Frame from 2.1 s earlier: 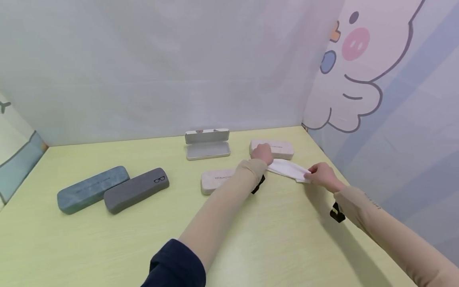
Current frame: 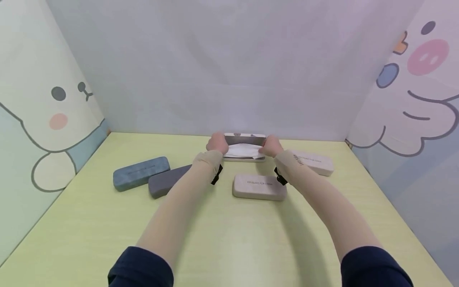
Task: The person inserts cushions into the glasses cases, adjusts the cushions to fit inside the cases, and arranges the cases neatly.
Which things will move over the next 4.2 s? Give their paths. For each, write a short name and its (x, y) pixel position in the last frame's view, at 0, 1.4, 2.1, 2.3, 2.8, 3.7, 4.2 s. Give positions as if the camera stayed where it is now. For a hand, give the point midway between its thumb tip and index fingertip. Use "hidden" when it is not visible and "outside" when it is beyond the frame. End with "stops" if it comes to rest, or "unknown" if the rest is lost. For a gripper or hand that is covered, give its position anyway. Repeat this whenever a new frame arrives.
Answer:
left hand: (223, 140) (225, 140) (228, 135) (228, 136) (228, 137) (229, 147) (228, 151)
right hand: (262, 151) (267, 144) (264, 137) (263, 138) (261, 140) (259, 148) (260, 154)

